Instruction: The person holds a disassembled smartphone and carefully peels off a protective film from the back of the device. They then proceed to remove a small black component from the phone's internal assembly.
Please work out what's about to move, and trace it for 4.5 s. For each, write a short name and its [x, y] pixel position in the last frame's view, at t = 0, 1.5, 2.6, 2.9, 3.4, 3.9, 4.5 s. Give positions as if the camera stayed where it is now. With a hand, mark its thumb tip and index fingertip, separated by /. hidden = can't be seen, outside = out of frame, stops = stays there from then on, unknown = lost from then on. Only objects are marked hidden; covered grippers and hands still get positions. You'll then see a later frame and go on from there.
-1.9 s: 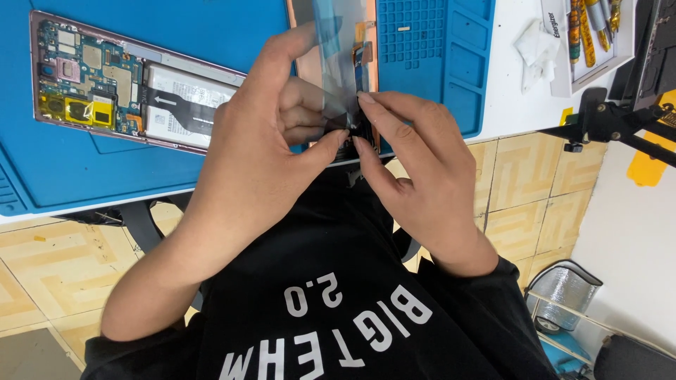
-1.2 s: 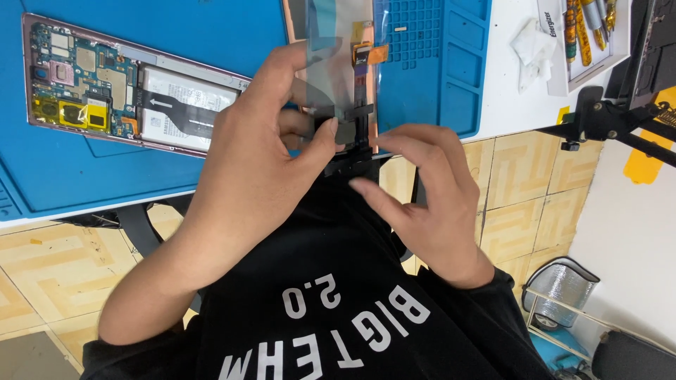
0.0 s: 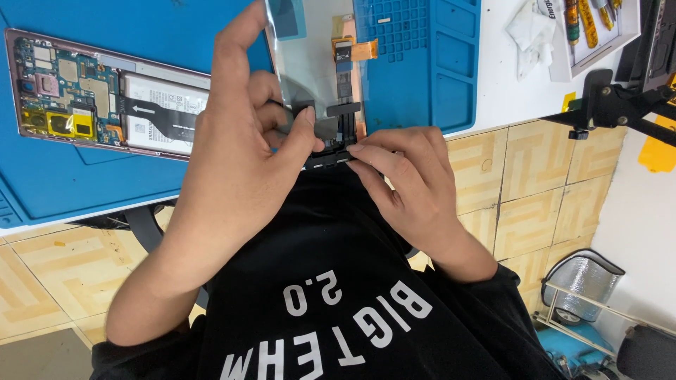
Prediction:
clear protective film: [315, 61] [325, 48] [319, 47] [318, 49] [316, 49] stops
copper-backed phone display panel: [319, 69] [327, 57] [321, 56] stops
left hand: [311, 112]/[269, 10] [348, 161]/[353, 141] [337, 159]/[347, 164] [337, 159]/[343, 166] [333, 161]/[340, 169] stops
right hand: [353, 153]/[355, 147] [382, 149]/[382, 142] [369, 117]/[392, 84] [369, 117]/[393, 81] [370, 114]/[391, 81] [370, 117]/[383, 102] [372, 113]/[393, 110]

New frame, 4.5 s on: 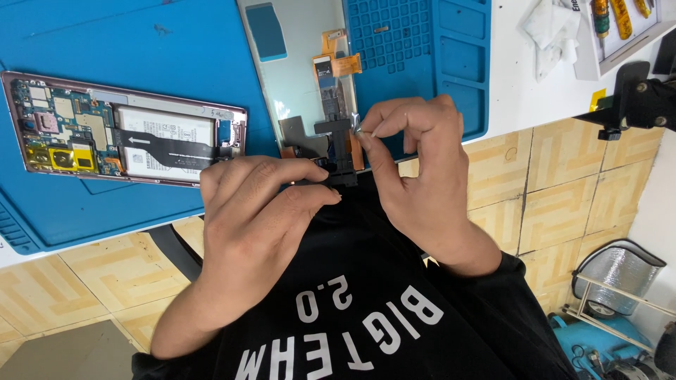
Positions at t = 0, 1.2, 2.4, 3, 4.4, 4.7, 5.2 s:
clear protective film: [300, 68] [300, 66] [299, 64] [299, 64] [293, 43] [298, 45] [300, 43]
copper-backed phone display panel: [304, 76] [305, 77] [299, 77] [288, 79] [280, 68] [285, 73] [286, 71]
left hand: [324, 189]/[331, 198] [320, 189]/[330, 201] [322, 192]/[326, 201] [316, 187]/[315, 197] [277, 42]/outside [309, 65]/[252, 16] [307, 54]/outside
right hand: [369, 132]/[388, 133] [365, 128]/[384, 119] [369, 120]/[379, 94] [321, 72]/[324, 59] [319, 52]/[329, 51] [321, 58]/[324, 50] [335, 80]/[337, 72]

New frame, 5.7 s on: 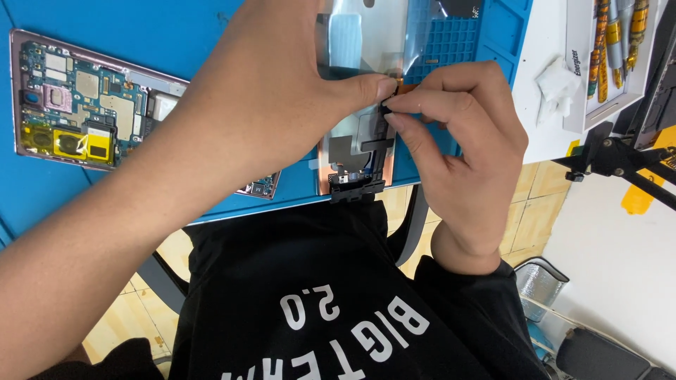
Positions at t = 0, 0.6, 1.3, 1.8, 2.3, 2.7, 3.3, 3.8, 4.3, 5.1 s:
left hand: [393, 78]/[383, 2] [388, 76]/[356, 32] [390, 76]/outside [387, 74]/[371, 5] [389, 75]/[371, 3] [384, 89]/[383, 8] [373, 84]/outside [372, 85]/outside [375, 85]/[368, 7] [376, 93]/outside

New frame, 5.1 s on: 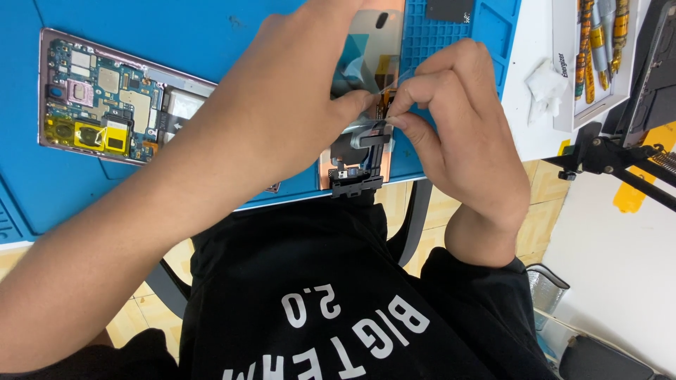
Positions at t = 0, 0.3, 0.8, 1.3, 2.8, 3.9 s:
clear protective film: [367, 63] [362, 63] [360, 64] [357, 67] stops
left hand: [375, 91]/outside [375, 97]/[382, 5] [365, 114]/[383, 14] [358, 112]/[379, 12] [357, 107]/[387, 4] [352, 109]/[382, 23]
right hand: [394, 101]/[401, 105] [395, 102]/[402, 100] [385, 102]/[392, 94] [365, 118]/[373, 108] [371, 128]/[376, 119] [358, 119]/[359, 132]

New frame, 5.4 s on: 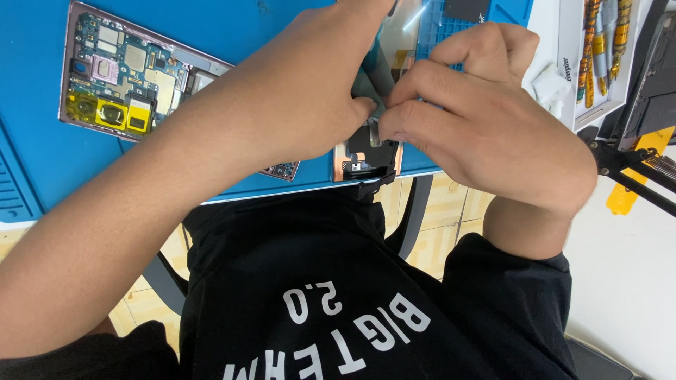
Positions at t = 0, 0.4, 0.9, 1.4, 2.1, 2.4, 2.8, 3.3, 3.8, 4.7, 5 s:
clear protective film: [384, 58] [385, 60] [388, 59] [397, 50] [427, 49] [429, 45] [434, 52] [437, 51] [440, 63] [448, 88] [453, 89]
copper-backed phone display panel: [377, 87] [378, 88] [378, 88] [379, 93] [379, 93] [379, 93] [379, 93] [379, 93] [379, 93] [379, 99] [382, 101]
left hand: [376, 104]/[418, 13] [373, 101]/[414, 22] [383, 94]/[421, 10] [399, 73]/[415, 30] [426, 78]/outside [434, 72]/[466, 0] [436, 64]/[431, 48] [438, 68]/[456, 10] [436, 56]/outside [456, 144]/[463, 144] [459, 156]/[473, 156]
right hand: [397, 96]/[393, 127] [401, 95]/[393, 131] [391, 130]/[388, 138] [432, 85]/[423, 85] [445, 87]/[462, 50] [445, 95]/[471, 47] [447, 101]/[483, 51] [456, 102]/[472, 63] [485, 79]/[472, 75] [462, 87]/[482, 99] [459, 86]/[490, 107]

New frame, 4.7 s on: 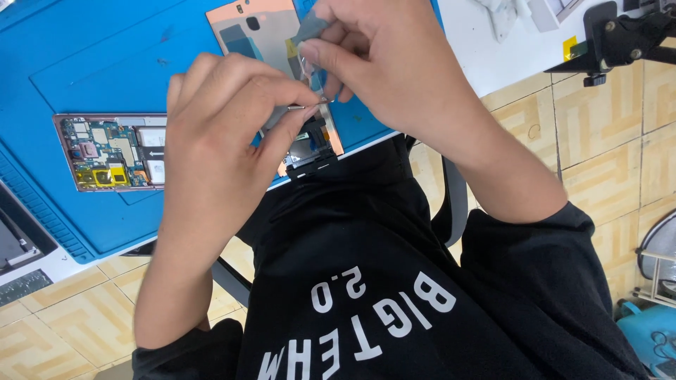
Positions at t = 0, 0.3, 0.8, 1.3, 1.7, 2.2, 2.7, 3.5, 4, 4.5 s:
clear protective film: [272, 58] [274, 56] [279, 64] [278, 62] [278, 60] [267, 57] [257, 60] [269, 55] [274, 54] [278, 60]
left hand: [316, 103]/[309, 103] [320, 114]/[318, 111] [324, 125]/[322, 122] [318, 127]/[320, 117] [317, 125]/[319, 115] [307, 115]/[305, 104] [310, 121]/[308, 110] [319, 134]/[310, 105] [322, 131]/[312, 105] [321, 128]/[317, 110]
right hand: [305, 48]/[323, 50] [307, 47]/[336, 54] [306, 43]/[336, 58] [302, 41]/outside [297, 44]/[305, 31] [313, 90]/outside [294, 88]/[256, 32] [311, 93]/[290, 51] [327, 121]/[299, 83] [324, 118]/[301, 93]

